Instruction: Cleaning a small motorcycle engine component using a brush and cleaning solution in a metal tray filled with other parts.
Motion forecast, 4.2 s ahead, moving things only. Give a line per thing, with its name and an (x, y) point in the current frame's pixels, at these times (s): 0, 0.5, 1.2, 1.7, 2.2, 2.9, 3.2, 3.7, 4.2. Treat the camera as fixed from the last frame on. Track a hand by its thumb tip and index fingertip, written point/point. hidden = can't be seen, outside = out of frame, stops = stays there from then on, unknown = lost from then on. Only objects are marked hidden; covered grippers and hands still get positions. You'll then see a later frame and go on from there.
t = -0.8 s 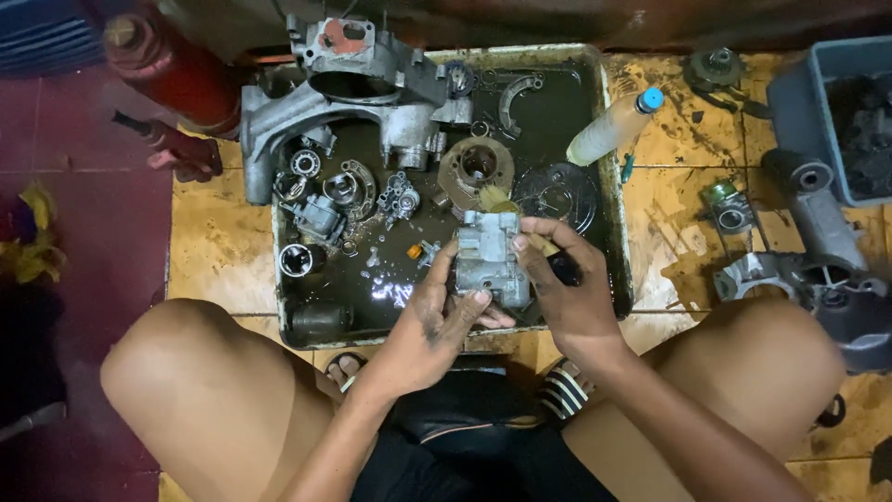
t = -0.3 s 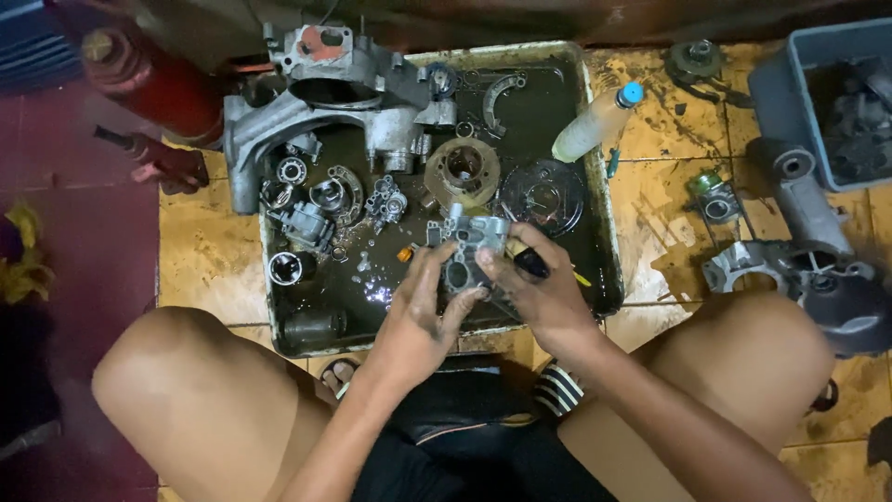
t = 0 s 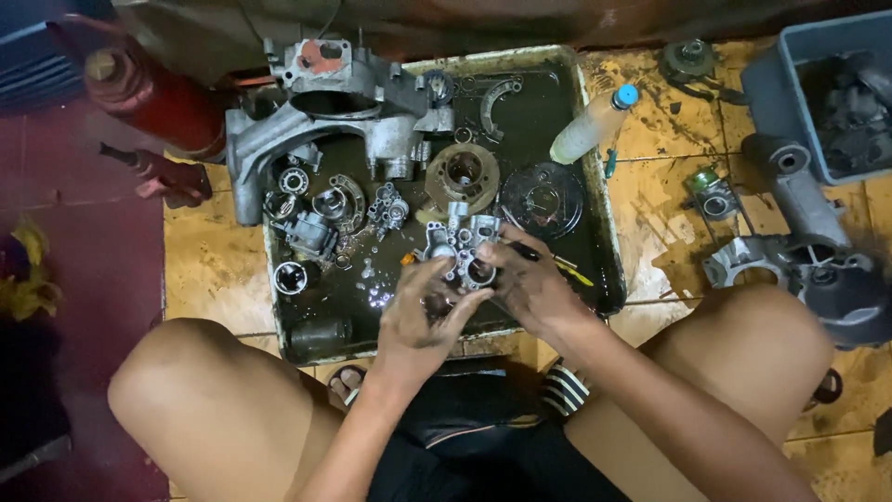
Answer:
small silver carburetor body: (463, 248) (421, 263) (409, 287) (404, 311) (410, 320) stops
yellow-handled cleaning brush: (519, 248) (482, 258) (511, 226) (555, 246) (572, 252) stops
left hand: (489, 295)/(446, 258) (367, 248)/(416, 247) (403, 258)/(386, 276) (374, 280)/(377, 294) (412, 295)/(403, 309) (390, 292)/(394, 296) (372, 293)/(389, 291) (378, 283)/(387, 290) (376, 283)/(387, 291)
right hand: (491, 255)/(493, 238) (431, 256)/(448, 238) (505, 261)/(500, 240) (575, 298)/(568, 283) (471, 337)/(470, 332) (470, 329)/(466, 327) (465, 326)/(467, 328) (468, 321)/(471, 322) (481, 320)/(473, 315)

